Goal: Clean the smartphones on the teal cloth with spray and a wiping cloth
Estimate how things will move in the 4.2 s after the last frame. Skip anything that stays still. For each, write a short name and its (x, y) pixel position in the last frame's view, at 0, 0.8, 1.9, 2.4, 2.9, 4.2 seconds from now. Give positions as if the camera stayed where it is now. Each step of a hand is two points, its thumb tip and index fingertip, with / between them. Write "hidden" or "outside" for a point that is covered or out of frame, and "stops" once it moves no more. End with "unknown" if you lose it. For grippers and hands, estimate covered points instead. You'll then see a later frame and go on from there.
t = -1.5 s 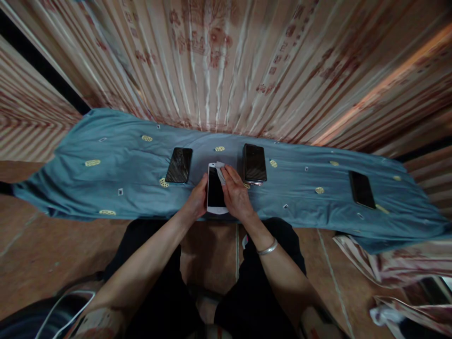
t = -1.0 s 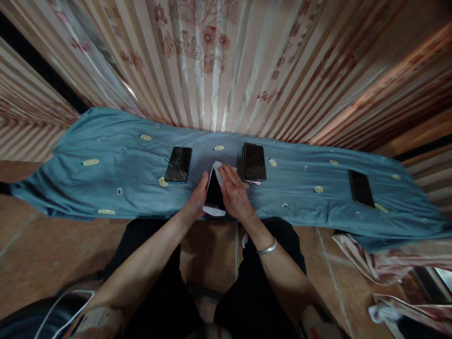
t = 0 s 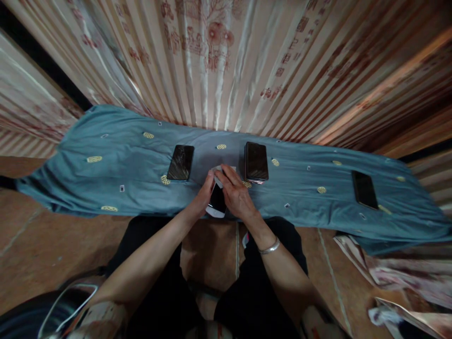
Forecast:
right hand: (227, 186)/(213, 171) (225, 189)/(211, 172) (223, 189)/(211, 172) (222, 188)/(210, 171) (221, 188)/(210, 171) (228, 188)/(221, 167)

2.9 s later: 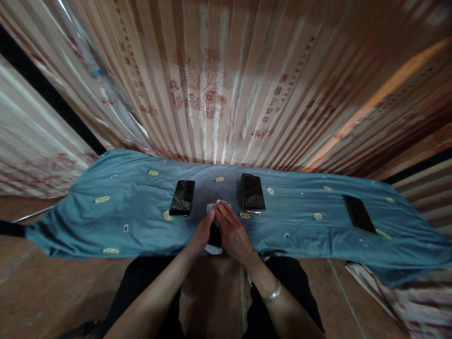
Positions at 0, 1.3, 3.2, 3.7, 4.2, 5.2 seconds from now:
small white wiping cloth: (213, 209) (223, 207) (222, 203) (222, 206) (217, 206) (209, 219)
right hand: (222, 222)/(212, 207) (229, 222)/(222, 202) (228, 218)/(222, 199) (227, 220)/(221, 201) (224, 221)/(217, 203) (218, 229)/(206, 214)

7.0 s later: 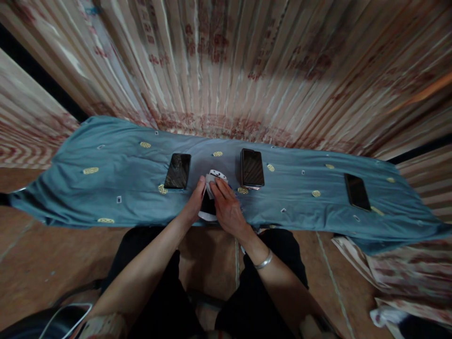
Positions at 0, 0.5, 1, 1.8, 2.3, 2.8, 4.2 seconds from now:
white smartphone: (213, 196) (211, 193) (212, 194) (208, 189) (204, 187) (206, 188) (199, 181)
small white wiping cloth: (210, 186) (211, 185) (212, 183) (211, 186) (206, 192) (202, 195) (202, 200)
left hand: (204, 175)/(220, 177) (203, 175)/(223, 177) (203, 177)/(224, 177) (197, 171)/(218, 175) (191, 174)/(214, 172) (192, 170)/(216, 177) (177, 168)/(207, 168)
right hand: (218, 198)/(208, 184) (220, 199)/(209, 184) (221, 198)/(212, 182) (219, 201)/(210, 184) (215, 205)/(205, 191) (212, 208)/(200, 192) (211, 211)/(199, 199)

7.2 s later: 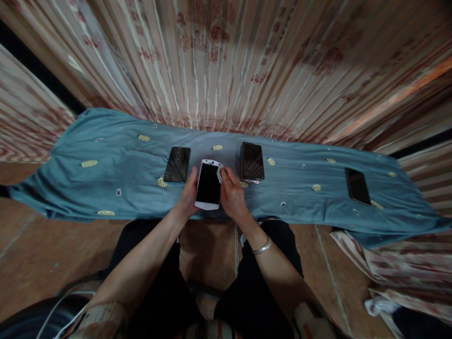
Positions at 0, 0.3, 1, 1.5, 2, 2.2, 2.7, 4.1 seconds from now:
white smartphone: (209, 185) (204, 181) (200, 177) (200, 178) (196, 176) (195, 175) (197, 176) (214, 190)
small white wiping cloth: (220, 174) (214, 180) (207, 196) (193, 200) (200, 199) (203, 199) (194, 200) (229, 173)
left hand: (198, 166)/(218, 170) (192, 165)/(213, 166) (183, 163)/(204, 165) (185, 166)/(206, 165) (179, 162)/(198, 162) (178, 161)/(197, 164) (181, 162)/(201, 163) (205, 171)/(225, 178)
right hand: (224, 185)/(218, 169) (219, 191)/(212, 175) (213, 205)/(204, 190) (200, 211)/(189, 195) (207, 208)/(196, 194) (210, 208)/(199, 194) (204, 209)/(190, 195) (232, 180)/(225, 167)

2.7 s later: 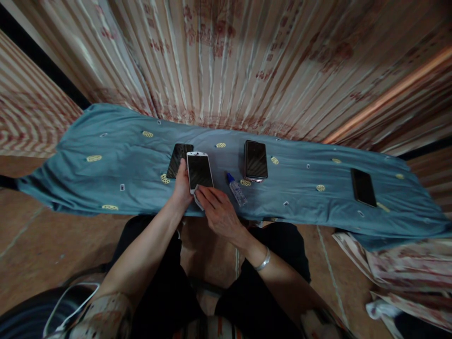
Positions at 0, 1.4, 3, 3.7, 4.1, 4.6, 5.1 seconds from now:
white smartphone: (200, 173) (217, 188) (216, 187) (207, 180) (205, 178) (208, 179) (216, 186)
small white wiping cloth: (197, 197) (232, 171) (206, 192) (204, 196) (209, 199) (225, 187) (210, 192)
left hand: (184, 158)/(204, 160) (208, 168)/(228, 175) (201, 168)/(225, 180) (187, 163)/(218, 170) (184, 159)/(214, 166) (188, 159)/(216, 169) (208, 166)/(227, 176)
right hand: (206, 206)/(193, 192) (235, 177)/(228, 165) (211, 202)/(199, 193) (210, 210)/(197, 202) (215, 210)/(202, 205) (232, 196)/(219, 187) (214, 200)/(204, 189)

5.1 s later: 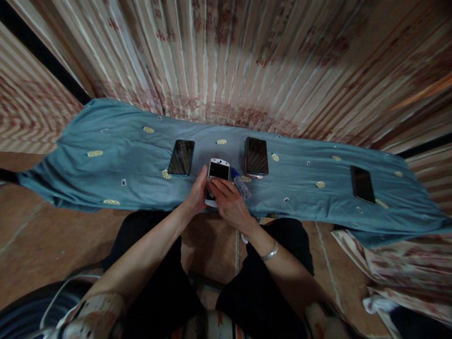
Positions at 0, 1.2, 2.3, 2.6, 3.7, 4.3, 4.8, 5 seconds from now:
small white wiping cloth: (210, 187) (215, 176) (224, 172) (220, 174) (223, 174) (219, 172) (212, 178) (210, 185)
left hand: (209, 161)/(227, 172) (229, 185)/(224, 182) (205, 162)/(224, 167) (201, 163)/(222, 167) (212, 165)/(227, 168) (215, 169)/(224, 168) (210, 165)/(221, 169) (207, 165)/(220, 172)
right hand: (215, 195)/(205, 185) (220, 184)/(212, 172) (231, 179)/(219, 168) (227, 181)/(217, 172) (229, 180)/(218, 168) (222, 180)/(213, 169) (216, 187)/(207, 178) (210, 190)/(206, 180)

